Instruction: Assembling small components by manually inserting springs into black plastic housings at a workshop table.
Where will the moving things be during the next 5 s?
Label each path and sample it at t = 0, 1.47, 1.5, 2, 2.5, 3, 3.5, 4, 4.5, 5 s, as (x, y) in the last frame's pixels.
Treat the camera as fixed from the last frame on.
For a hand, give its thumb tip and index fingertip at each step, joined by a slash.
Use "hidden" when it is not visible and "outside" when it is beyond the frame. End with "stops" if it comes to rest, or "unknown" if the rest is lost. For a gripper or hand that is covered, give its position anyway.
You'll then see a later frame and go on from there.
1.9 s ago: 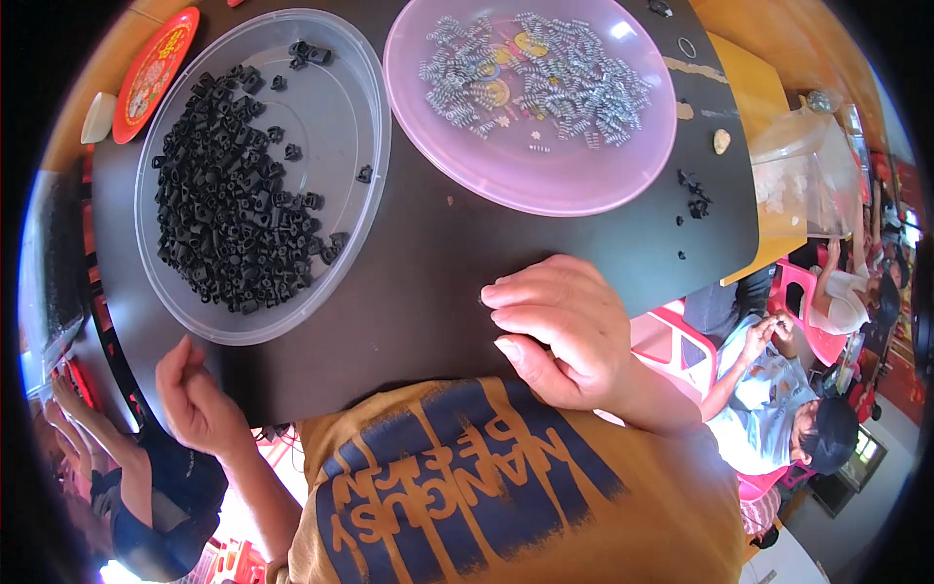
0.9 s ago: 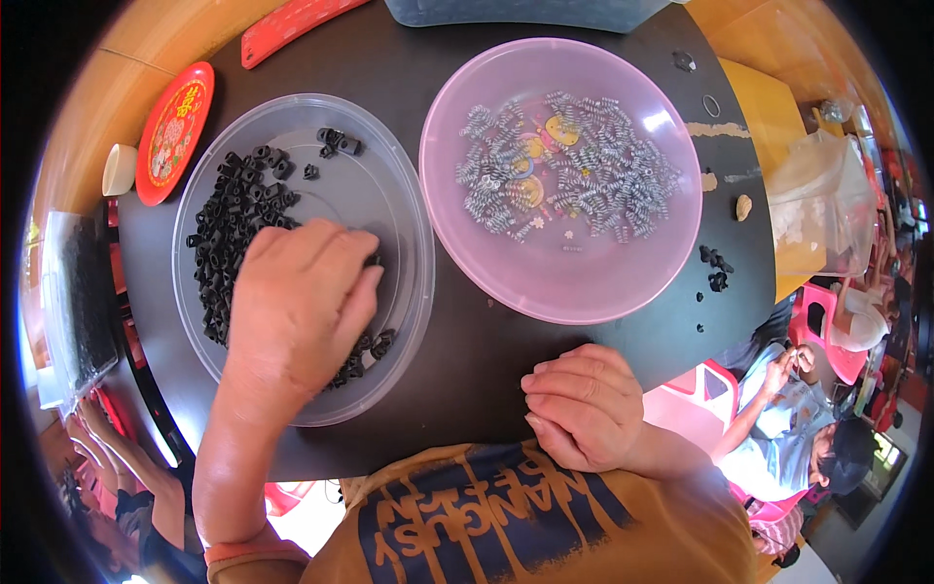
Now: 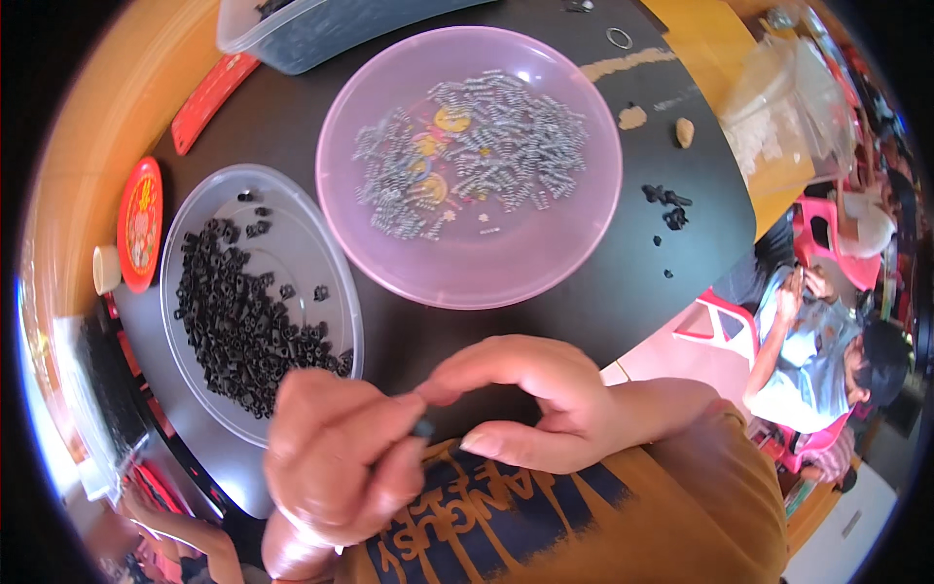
black plastic housing: (422, 428) hidden hidden (435, 422) (423, 431) (422, 430) (423, 430) (427, 431) (431, 410) (437, 405)
small metal spring: hidden (436, 406) (430, 410) (401, 439) (413, 435) (416, 432) (418, 432) (423, 421) (428, 410) (434, 406)
left hand: (416, 438)/(410, 403) (431, 422)/(417, 407) (430, 430)/(412, 410) (398, 455)/(383, 439) (398, 442)/(395, 429) (401, 436)/(398, 423) (405, 434)/(400, 420) (409, 438)/(406, 418) (280, 345)/(279, 316) (290, 336)/(290, 315)
right hand: (473, 439)/(446, 394) (495, 411)/(470, 393) (491, 417)/(464, 402) (440, 432)/(409, 415) (430, 458)/(432, 427) (431, 447)/(428, 423) (433, 448)/(429, 424) (432, 447)/(429, 425) (445, 421)/(431, 407) (439, 421)/(432, 399)

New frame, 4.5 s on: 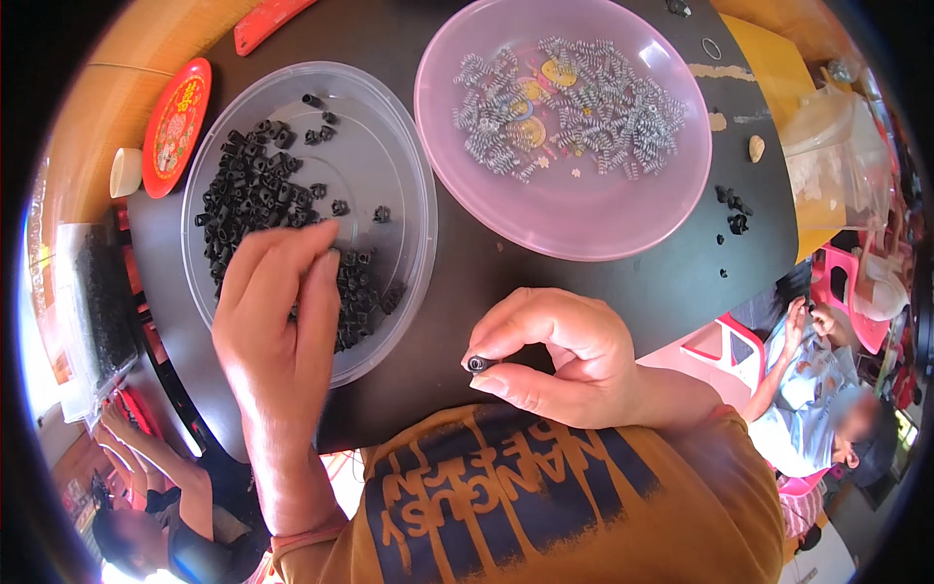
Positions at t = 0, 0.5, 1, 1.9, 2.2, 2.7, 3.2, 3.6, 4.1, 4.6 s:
black plastic housing: (479, 364) (487, 359) (453, 366) (460, 380) (462, 380) (464, 381) (453, 377) (456, 389) stops
small metal spring: (476, 364) (483, 359) (449, 366) hidden hidden hidden hidden hidden hidden hidden
black plastic plunger: (340, 207) (340, 207) (425, 371) (435, 375) (436, 379) (437, 378) (441, 373) (438, 381) (434, 392) hidden
left hand: (315, 267)/(323, 233) (332, 258)/(337, 234) (412, 392)/(415, 353) (428, 385)/(437, 353) (427, 385)/(436, 354) (432, 386)/(435, 357) (428, 375)/(438, 349) (430, 392)/(447, 357) (433, 398)/(430, 377) (425, 400)/(444, 366)
right hand: (489, 378)/(483, 359) (485, 377)/(483, 351) (462, 392)/(445, 363) (461, 399)/(471, 349) (464, 393)/(474, 348) (465, 396)/(476, 350) (464, 395)/(478, 369) (470, 411)/(479, 383) (460, 415)/(471, 382) (458, 419)/(468, 397)

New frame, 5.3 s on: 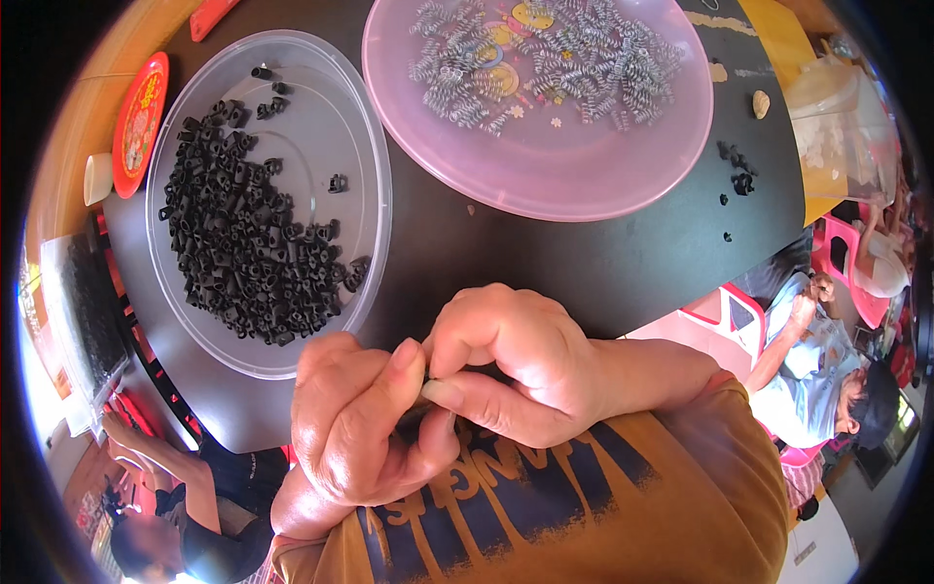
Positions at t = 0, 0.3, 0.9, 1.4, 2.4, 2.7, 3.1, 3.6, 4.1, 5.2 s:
black plastic housing: (261, 73) (261, 73) (261, 73) (261, 73) (261, 73) (261, 73) (261, 73) (310, 140) (436, 299) (519, 339)
left hand: (441, 389)/(424, 350) (430, 381)/(418, 342) (427, 373)/(411, 339) unknown
right hand: (438, 396)/(448, 368) (440, 385)/(440, 350) (438, 372)/(429, 337) (435, 367)/(427, 341) (424, 348)/(430, 336) (420, 353)/(423, 338) (426, 362)/(424, 347) (426, 360)/(421, 342) (432, 375)/(404, 307) (441, 373)/(420, 353)

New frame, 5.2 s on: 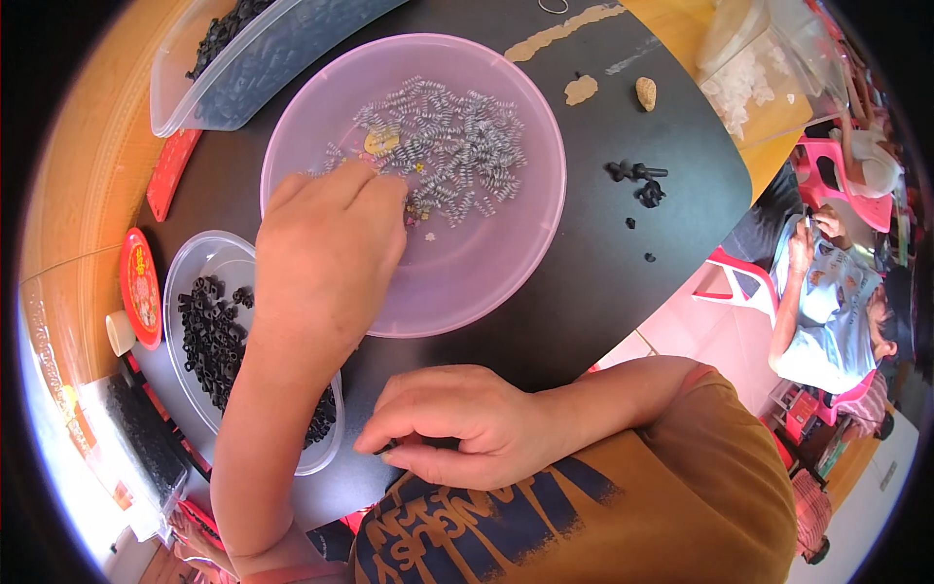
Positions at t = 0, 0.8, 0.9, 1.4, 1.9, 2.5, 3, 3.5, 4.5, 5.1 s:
black plastic housing: (385, 447) (404, 446) (403, 444) (411, 427) (413, 416) (439, 392) (465, 367) (405, 469) hidden (366, 441)
small metal spring: hidden (354, 274) (359, 286) (346, 380) (384, 423) (373, 427) (336, 432) (401, 470) hidden (392, 425)
left hand: (390, 215)/(387, 203) (343, 293)/(350, 275) (350, 299)/(359, 280) (342, 405)/(330, 355) (370, 421)/(365, 416) (367, 439)/(339, 413) (325, 445)/(318, 422) (393, 481)/(384, 456) (408, 457)/(383, 449) (305, 335)/(297, 313)
right hand: (394, 457)/(367, 449) (398, 472)/(385, 447) (398, 470)/(385, 446) (407, 451)/(391, 430) (405, 433)/(384, 409) (405, 440)/(396, 434) (455, 376)/(465, 350) (426, 487)/(425, 446) (408, 490)/(398, 479) (398, 444)/(385, 437)

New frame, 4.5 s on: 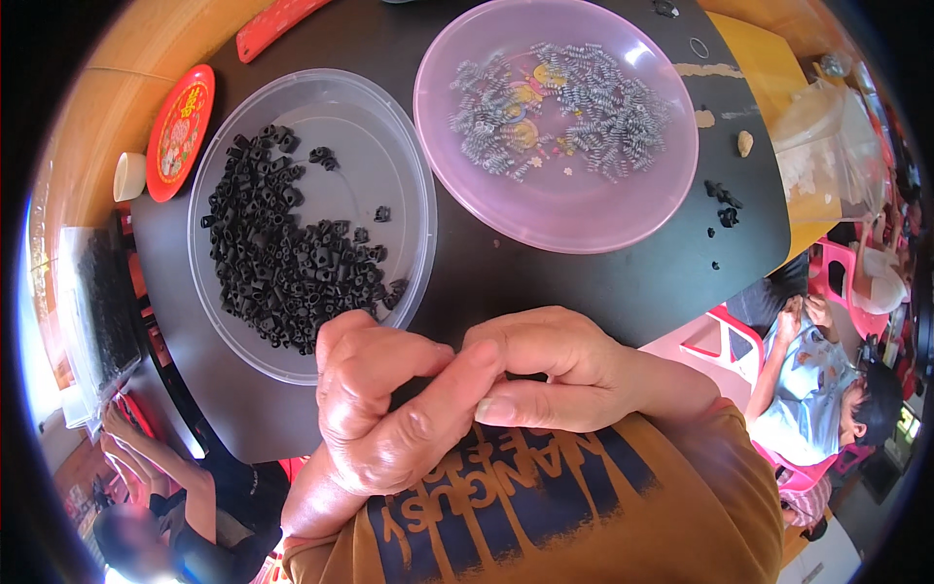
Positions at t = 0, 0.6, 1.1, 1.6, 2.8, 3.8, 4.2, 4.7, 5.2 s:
black plastic housing: hidden (483, 335) (464, 342) (445, 361) (446, 359) (435, 373) (439, 376) (443, 364) (439, 344)
small metal spring: hidden (480, 335) (460, 342) hidden hidden hidden hidden hidden hidden
black plastic plunger: (382, 215) (385, 211) (371, 314) (426, 365) (438, 358) (427, 370) (432, 373) (435, 356) (438, 335)
left hand: (470, 384)/(490, 350) (377, 223)/(381, 196) (349, 318)/(379, 282) (407, 371)/(426, 337) (407, 351)/(421, 329) (404, 373)/(407, 371) (404, 381)/(418, 365) (416, 380)/(429, 339) (439, 351)/(433, 308)
right hand: (483, 415)/(469, 402) (486, 357)/(461, 351) (466, 364)/(450, 356) (439, 386)/(450, 360) (445, 373)/(450, 347) (445, 389)/(447, 356) (445, 394)/(452, 360) (444, 386)/(457, 370) (470, 346)/(461, 365)

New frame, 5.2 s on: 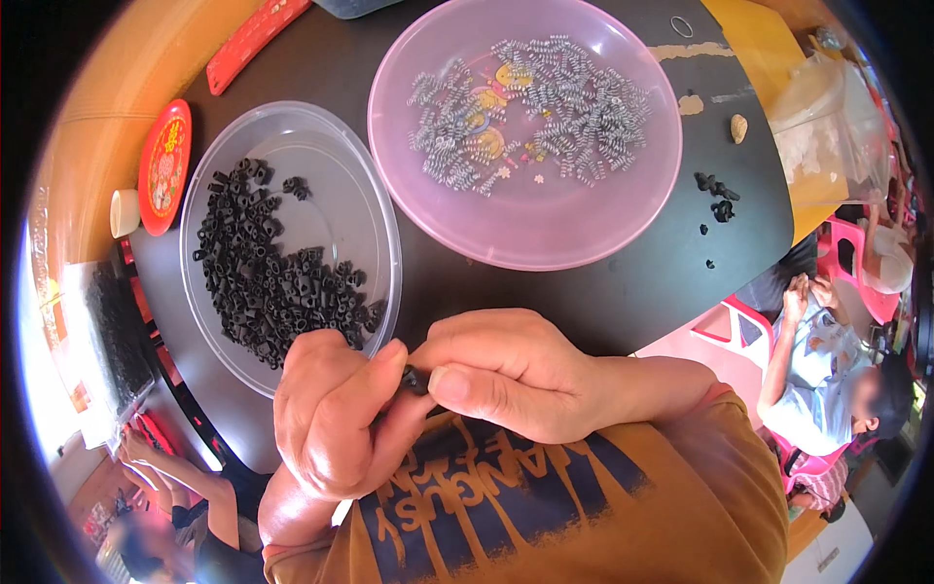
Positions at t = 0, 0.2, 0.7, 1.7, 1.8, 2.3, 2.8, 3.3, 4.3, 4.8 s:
black plastic housing: (414, 380) (378, 348) hidden hidden hidden hidden hidden hidden hidden hidden
black plastic plunger: (409, 375) (367, 337) hidden hidden hidden hidden hidden hidden hidden hidden
small black plastic part: hidden hidden hidden (301, 304) (297, 311) (295, 355) (244, 360) hidden hidden hidden
black plastic housing: hidden hidden hidden hidden hidden hidden hidden hidden (428, 391) (438, 422)
left hand: (421, 380)/(403, 349) (399, 358)/(363, 307) outside (293, 309)/(297, 288) (288, 312)/(294, 291) (272, 349)/(269, 312) (218, 346)/(243, 326) (307, 302)/(299, 281) (416, 404)/(426, 380) (460, 221)/(469, 202)
right hand: (437, 386)/(439, 397) (452, 405)/(429, 395) (435, 413)/(449, 405) (423, 408)/(441, 396) (424, 408)/(438, 395) (424, 396)/(435, 389) (424, 402)/(443, 391) (423, 405)/(445, 394) (440, 416)/(418, 373) (430, 440)/(431, 415)

